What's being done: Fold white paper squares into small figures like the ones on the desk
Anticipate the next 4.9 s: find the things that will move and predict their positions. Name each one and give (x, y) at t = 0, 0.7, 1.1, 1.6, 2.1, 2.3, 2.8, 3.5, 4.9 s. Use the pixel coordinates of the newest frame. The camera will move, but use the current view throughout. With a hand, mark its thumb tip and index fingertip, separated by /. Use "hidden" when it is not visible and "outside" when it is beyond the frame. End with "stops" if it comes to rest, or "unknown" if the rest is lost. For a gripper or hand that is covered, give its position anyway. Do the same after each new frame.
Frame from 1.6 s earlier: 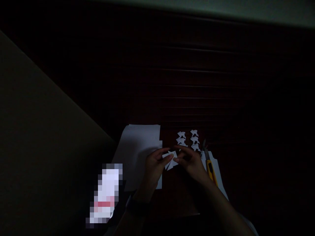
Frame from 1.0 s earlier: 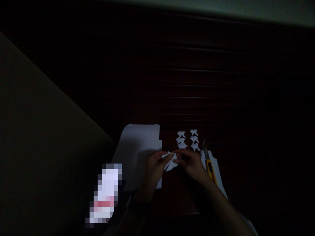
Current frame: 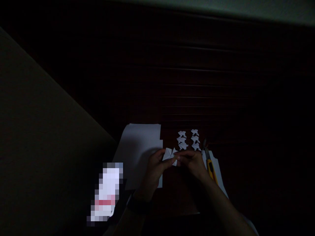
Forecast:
partly folded white paper: (170, 156) (170, 157) (170, 157) (170, 157) (169, 155) (168, 155) (168, 156) (171, 160) (172, 165)
right hand: (177, 157)/(175, 155) (178, 160)/(175, 160) (178, 160)/(175, 161) (178, 160)/(175, 161) (175, 158)/(176, 157) (177, 155)/(176, 154) (176, 156)/(175, 157) (176, 157)/(181, 156) (174, 165)/(175, 152)

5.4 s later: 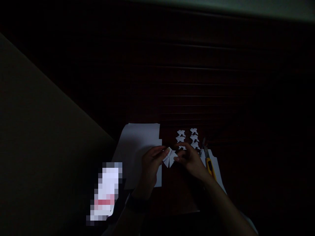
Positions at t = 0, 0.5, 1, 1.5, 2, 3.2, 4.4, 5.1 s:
left hand: (168, 151)/(165, 147) (166, 150)/(164, 149) (168, 151)/(165, 149) (171, 153)/(166, 151) (172, 153)/(167, 149) (176, 164)/(175, 157) (176, 162)/(174, 154) (173, 157)/(169, 148)
right hand: (177, 159)/(177, 147) (176, 162)/(173, 151) (175, 158)/(171, 155) (175, 156)/(173, 155) (177, 153)/(175, 154) (178, 159)/(176, 161) (175, 156)/(178, 158) (174, 159)/(176, 153)

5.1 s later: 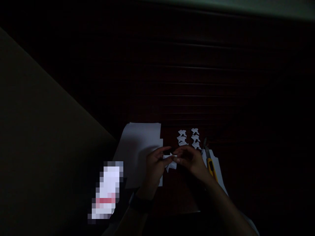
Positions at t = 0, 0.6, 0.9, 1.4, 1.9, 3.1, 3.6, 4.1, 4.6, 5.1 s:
partly folded white paper: (170, 162) (170, 159) (171, 154) (171, 157) (170, 156) (170, 157) (169, 156) (170, 158) (170, 157) (173, 159)
left hand: (175, 157)/(171, 148) (173, 152)/(170, 147) (176, 157)/(170, 144) (176, 159)/(172, 149) (175, 158)/(172, 150) (172, 156)/(171, 151) (174, 155)/(172, 152) (174, 156)/(173, 154) (173, 153)/(171, 154) (175, 157)/(175, 157)
right hand: (176, 159)/(177, 153) (175, 159)/(175, 156) (178, 156)/(179, 151) (178, 155)/(177, 155) (178, 154)/(177, 155) (182, 158)/(175, 158) (181, 155)/(178, 155) (177, 157)/(177, 161) (178, 157)/(178, 161) (176, 161)/(177, 163)

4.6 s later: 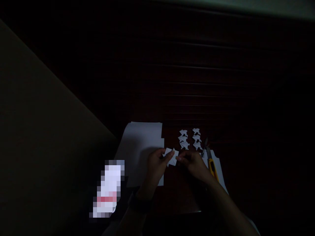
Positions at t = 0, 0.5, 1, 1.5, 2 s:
partly folded white paper: (171, 157) (174, 159) (174, 163) (174, 165) (174, 166)
left hand: (173, 152)/(172, 154) (176, 157)/(176, 157) stops
right hand: (179, 157)/(178, 161) (176, 161)/(178, 163) (176, 163)/(177, 167) (173, 165)/(176, 156) (173, 167)/(174, 157)

